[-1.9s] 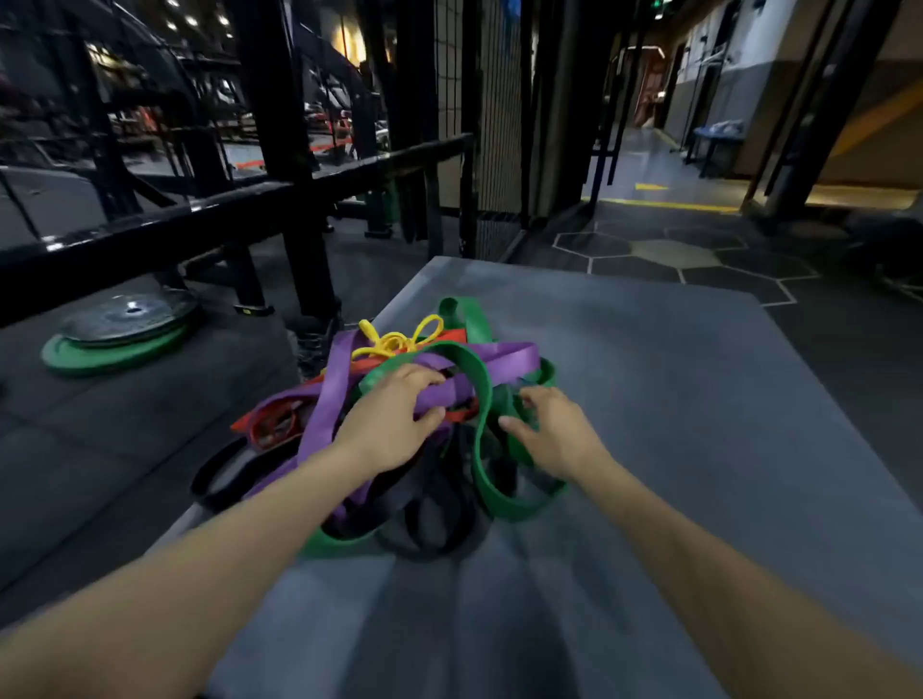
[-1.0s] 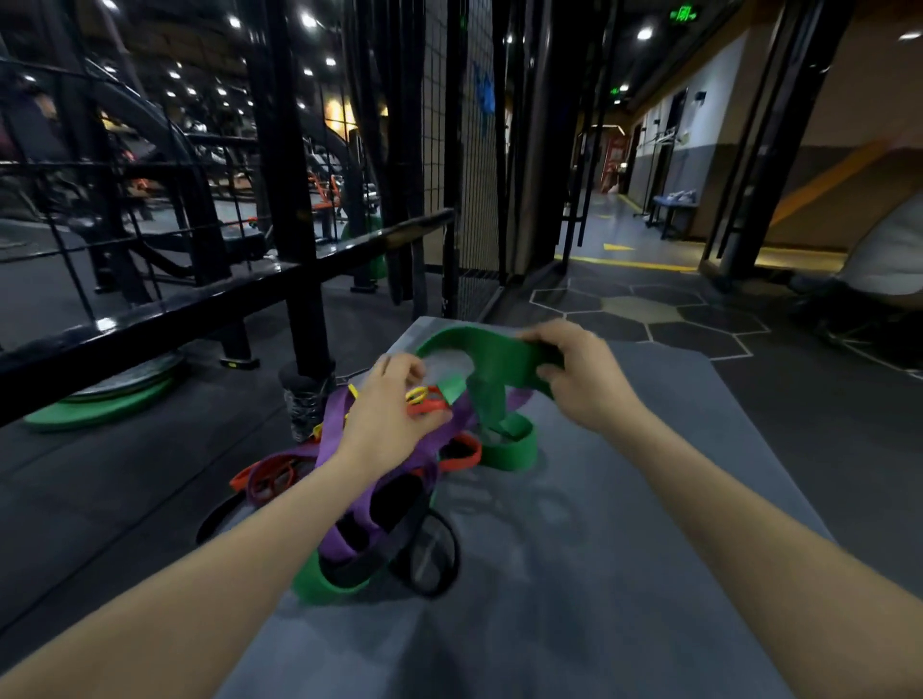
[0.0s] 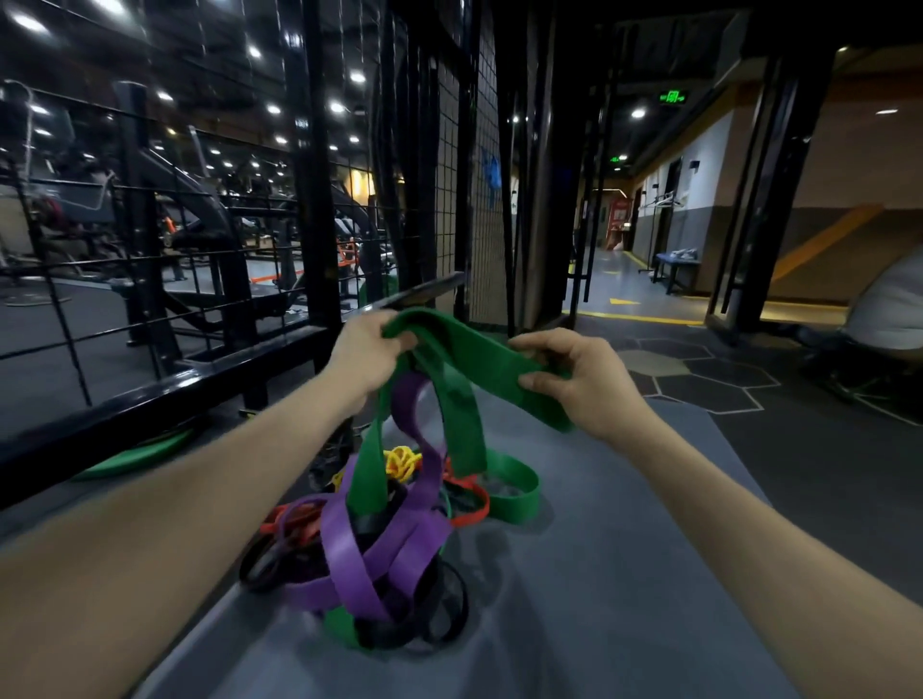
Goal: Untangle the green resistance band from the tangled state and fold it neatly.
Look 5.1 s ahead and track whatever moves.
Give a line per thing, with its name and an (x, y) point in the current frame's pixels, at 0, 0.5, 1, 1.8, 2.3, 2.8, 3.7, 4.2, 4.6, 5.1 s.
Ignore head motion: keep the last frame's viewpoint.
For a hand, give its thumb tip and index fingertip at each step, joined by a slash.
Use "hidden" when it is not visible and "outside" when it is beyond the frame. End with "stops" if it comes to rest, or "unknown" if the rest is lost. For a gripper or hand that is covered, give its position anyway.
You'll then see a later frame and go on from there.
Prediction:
green resistance band: (461, 375) (498, 382) (596, 505) (583, 534) (559, 499) (665, 553) (619, 585) (620, 560) (660, 610) (655, 623)
purple resistance band: (382, 540) (409, 561) (458, 589) (401, 596) (425, 541) (446, 612) (462, 606) (443, 589) (463, 541) (456, 537)
black resistance band: (411, 605) (411, 605) (411, 605) (411, 605) (405, 500) (461, 564) (460, 575) stops
left hand: (416, 336)/(426, 330) (463, 348)/(467, 343) (444, 567)/(436, 531) (406, 566)/(396, 546) (394, 502)/(377, 501) (449, 524)/(434, 499) (489, 448)/(487, 459) (422, 507)/(452, 478) (482, 520)/(476, 498) (492, 473)/(485, 478)
right hand: (519, 381)/(507, 340) (509, 377)/(505, 344) (679, 542)/(678, 506) (439, 534)/(434, 517) (518, 381)/(517, 394) (656, 402)/(648, 434) (499, 465)/(505, 424) (539, 445)/(526, 412) (596, 532)/(567, 499) (531, 554)/(540, 532)

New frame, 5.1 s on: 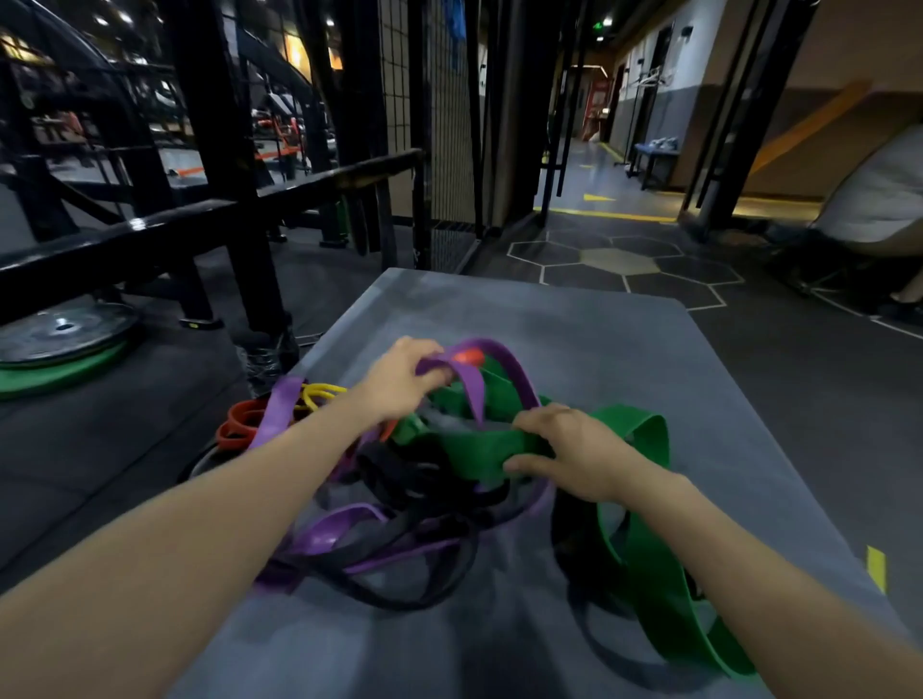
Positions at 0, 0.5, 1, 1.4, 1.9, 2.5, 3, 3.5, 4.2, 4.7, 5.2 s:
green resistance band: (635, 526) (576, 449) (621, 447) (647, 433) (665, 436) (608, 455) (655, 434) (638, 491) (623, 491) (634, 512) (644, 467)
purple resistance band: (411, 447) (281, 474) (356, 475) (375, 479) (364, 441) (422, 504) (431, 521) (427, 518) stops
black resistance band: (411, 512) (411, 512) (427, 480) (445, 473) (248, 509) (382, 670) (382, 670) (382, 670) (382, 670) (442, 517) (357, 573)
left hand: (454, 373)/(446, 379) (319, 348)/(300, 365) (471, 389)/(471, 362) (463, 386)/(455, 378) (415, 164)/(434, 185) (516, 274)/(530, 280) (515, 463)/(522, 419) (500, 287)/(506, 302) (509, 385)/(508, 375) (446, 437)/(447, 415) (419, 591)/(407, 506)
right hand: (498, 461)/(509, 436) (538, 367)/(553, 375) (578, 280)/(572, 277) (608, 275)/(603, 267) (644, 295)/(646, 284) (521, 305)/(518, 284) (667, 273)/(648, 273) (686, 370)/(709, 333) (670, 391)/(673, 356) (644, 476)/(636, 406) (501, 519)/(500, 504)

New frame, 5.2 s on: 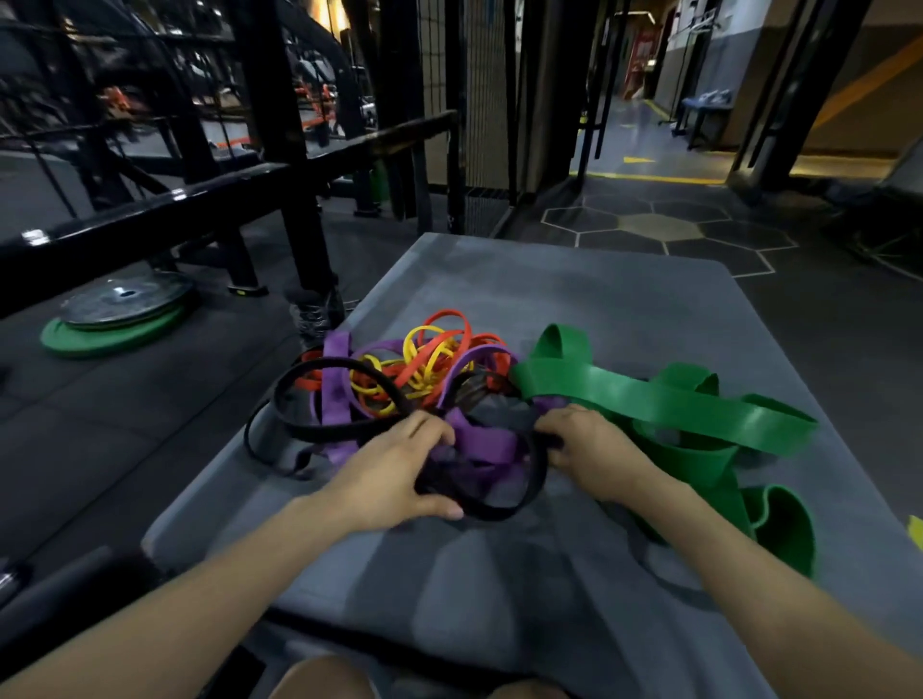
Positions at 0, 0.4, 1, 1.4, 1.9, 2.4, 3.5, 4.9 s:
green resistance band: (678, 425) (678, 425) (678, 425) (678, 425) (678, 425) (678, 425) (678, 425) (669, 471)
purple resistance band: (469, 440) (430, 453) (400, 455) (383, 420) (404, 432) (385, 498) (433, 472) (503, 412)
black resistance band: (425, 461) (381, 405) (367, 391) (355, 380) (365, 381) (384, 416) (419, 437) (463, 485)
left hand: (465, 510)/(452, 441) (380, 347)/(370, 366) (372, 413)/(341, 423) (358, 401)/(342, 385) (311, 368)/(318, 358) (293, 321)/(304, 330) (376, 373)/(362, 387) (535, 267)/(519, 265)
right hand: (538, 455)/(537, 443) (537, 449)/(539, 436) (425, 491)/(424, 438) (433, 422)/(435, 418) (480, 439)/(471, 423) (458, 365)/(452, 367) (508, 357)/(520, 366) (655, 461)/(635, 427)

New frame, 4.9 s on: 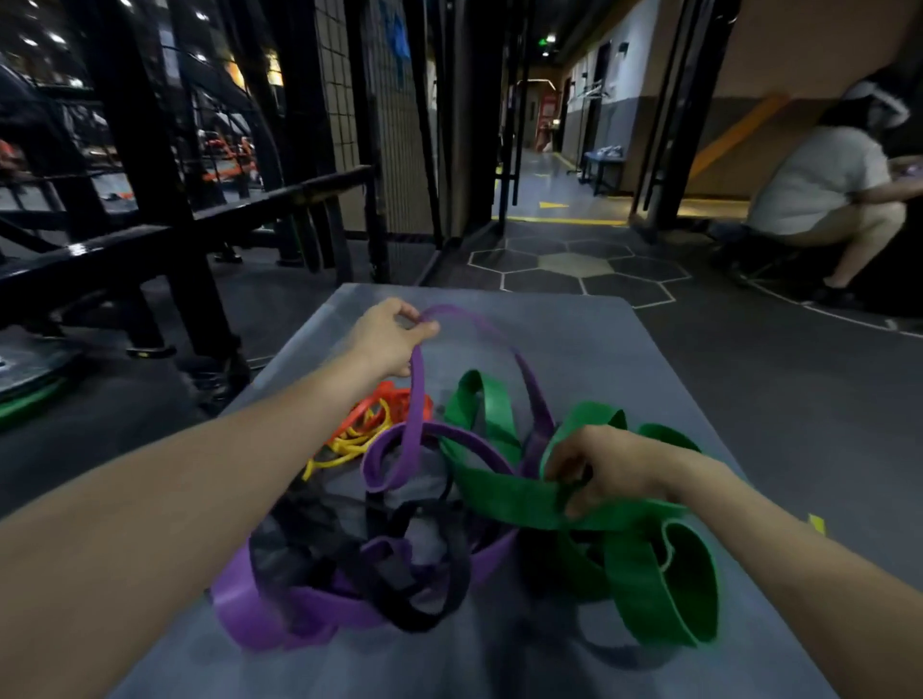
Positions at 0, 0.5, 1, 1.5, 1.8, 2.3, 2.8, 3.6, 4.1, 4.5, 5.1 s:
green resistance band: (591, 512) (599, 485) (601, 485) (594, 482) (586, 468) (586, 468) (586, 468) (586, 468) (586, 468) (586, 468) (568, 466)
purple resistance band: (404, 483) (431, 493) (437, 547) (460, 515) (512, 496) (442, 445) (242, 505) (316, 541) (270, 532) (281, 533) (218, 508)
black resistance band: (389, 555) (389, 555) (389, 555) (389, 555) (389, 555) (389, 555) (389, 555) (378, 504) (328, 544) (331, 536) (331, 536)
red resistance band: (378, 411) (378, 411) (378, 411) (378, 411) (378, 411) (378, 411) (378, 411) (378, 411) (378, 411) (319, 416) (315, 490)
thin yellow resistance band: (353, 440) (353, 440) (353, 440) (353, 440) (353, 440) (353, 440) (353, 440) (353, 440) (353, 440) (260, 443) (278, 454)
left hand: (435, 323)/(419, 322) (496, 361)/(501, 389) (516, 424)/(517, 400) (458, 362)/(447, 357) (552, 409)/(535, 307) (452, 237)/(463, 270) (208, 294)/(180, 284) (322, 470)/(308, 401) (232, 447)/(227, 407) (288, 425)/(258, 389) (485, 505)/(481, 468)
right hand: (566, 512)/(545, 477) (546, 340)/(529, 344) (535, 338)/(532, 332) (540, 353)/(545, 336) (572, 284)/(577, 268) (551, 278)/(556, 256) (390, 438)/(405, 424) (400, 454)/(419, 424) (304, 436)/(311, 426) (361, 429)/(363, 416) (632, 517)/(634, 490)

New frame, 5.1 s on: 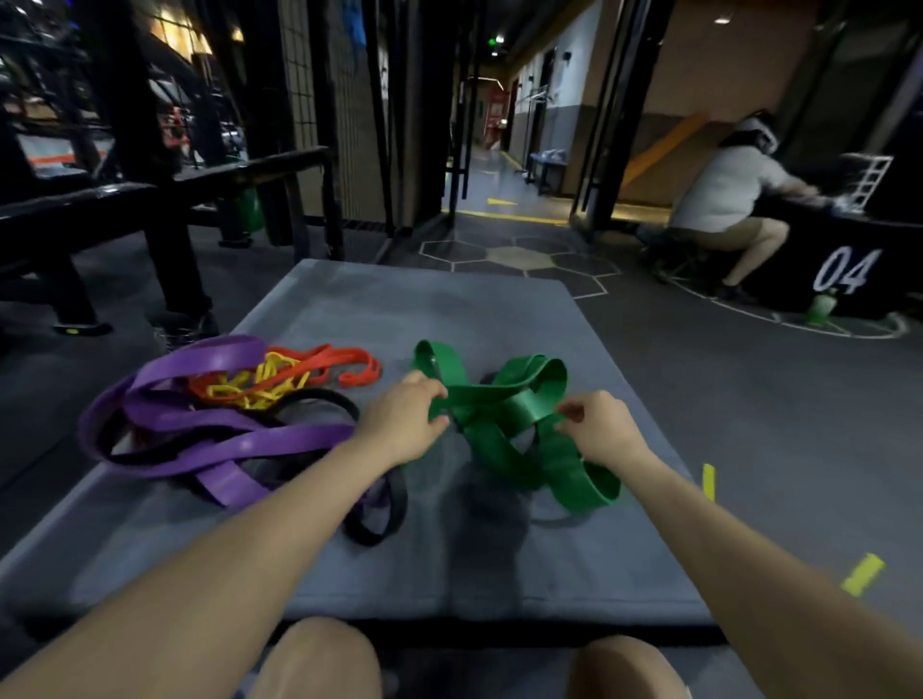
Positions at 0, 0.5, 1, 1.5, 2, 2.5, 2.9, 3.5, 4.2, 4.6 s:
green resistance band: (512, 411) (515, 421) (531, 394) (526, 310) (536, 256) (619, 258) (585, 300) (501, 386) (499, 398) (498, 389)
left hand: (449, 414)/(445, 390) (532, 424)/(523, 399) (591, 349)/(564, 349) (599, 99)/(599, 135) outside outside outside/(527, 4) (525, 114)/(540, 116) (592, 131)/(542, 126) (532, 88)/(541, 63)
right hand: (558, 421)/(561, 405) (602, 447)/(606, 441) (624, 307)/(620, 313) (635, 124)/(649, 100) outside outside (623, 99)/(608, 75) (577, 205)/(579, 188) (530, 268)/(531, 208) (539, 259)/(544, 222)

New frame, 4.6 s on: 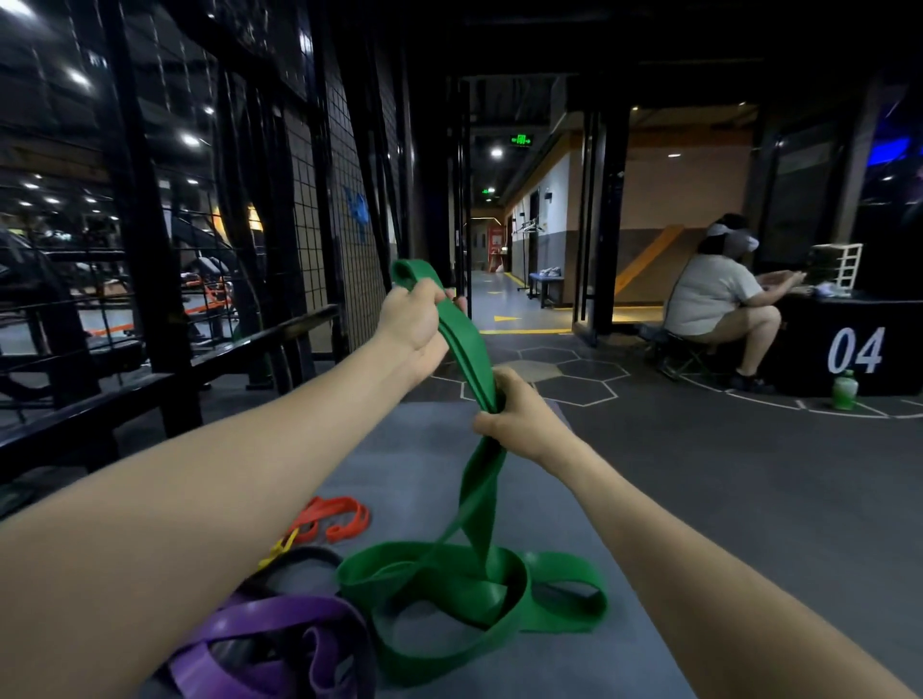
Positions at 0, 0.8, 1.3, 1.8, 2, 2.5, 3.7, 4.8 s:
green resistance band: (476, 533) (599, 434) (564, 497) (611, 537) (621, 539) (553, 578) (631, 482) (634, 407)
left hand: (442, 297)/(442, 284) (358, 240)/(356, 231) (364, 256)/(364, 248) (329, 301)/(332, 295) (321, 345)/(328, 342) (531, 458)/(511, 382) (570, 373)/(533, 335) (552, 191)/(566, 191)
right hand: (473, 421)/(476, 388) (526, 327)/(535, 326) (549, 459)/(530, 442) (573, 496)/(563, 487) (561, 447)/(577, 458) (541, 421)/(544, 427) (593, 291)/(590, 304) (671, 352)/(658, 348)

